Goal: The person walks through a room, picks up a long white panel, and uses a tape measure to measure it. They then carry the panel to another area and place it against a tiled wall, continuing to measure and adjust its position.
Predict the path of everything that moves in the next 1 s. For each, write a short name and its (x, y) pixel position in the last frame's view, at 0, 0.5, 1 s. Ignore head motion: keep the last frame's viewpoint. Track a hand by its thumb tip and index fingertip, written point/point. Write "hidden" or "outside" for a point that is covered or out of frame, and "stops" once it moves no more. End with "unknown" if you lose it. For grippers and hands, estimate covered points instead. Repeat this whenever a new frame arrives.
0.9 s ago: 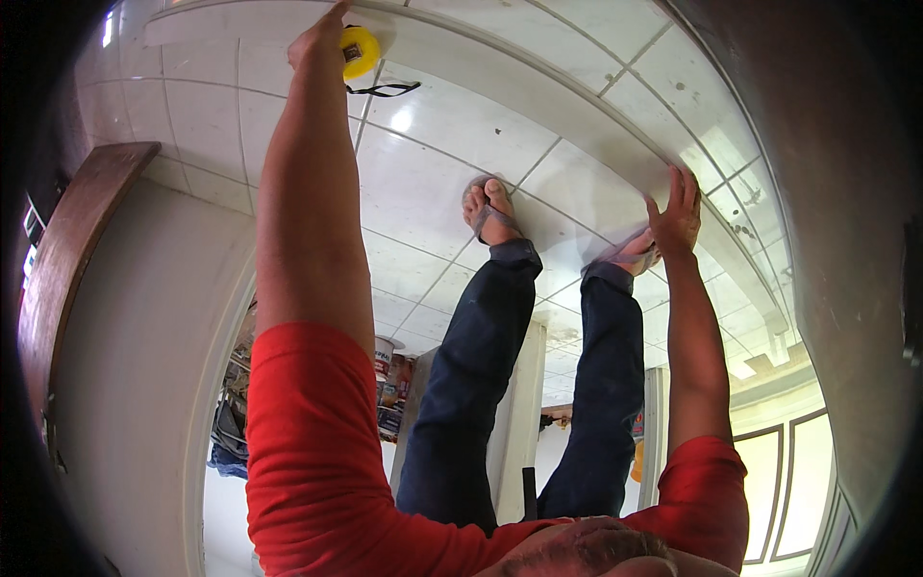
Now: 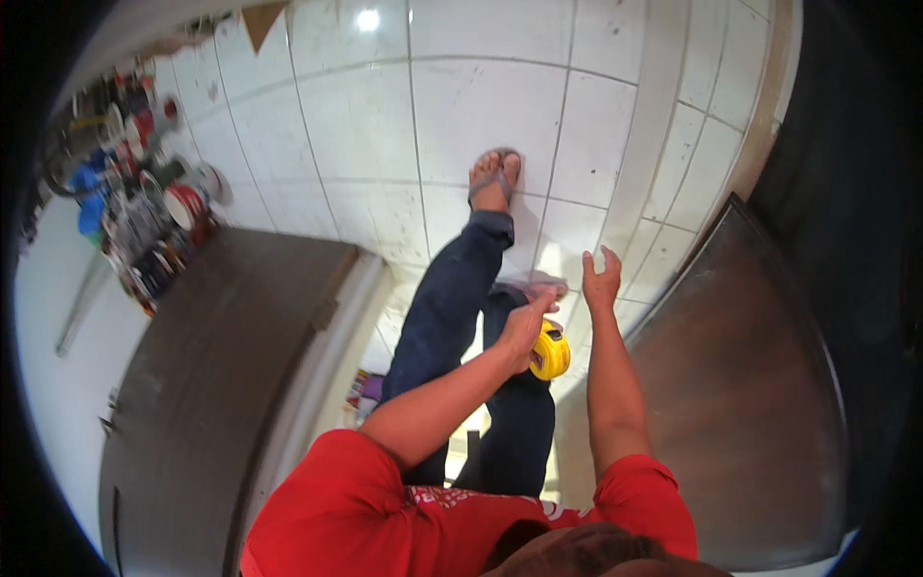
yellow tape measure: (548, 351) (509, 272) (486, 327)
left hand: (555, 282)/(563, 295) (456, 215)/(496, 220) (449, 278)/(492, 280)
right hand: (586, 253)/(603, 246) (627, 229)/(645, 220) (615, 331)/(634, 317)

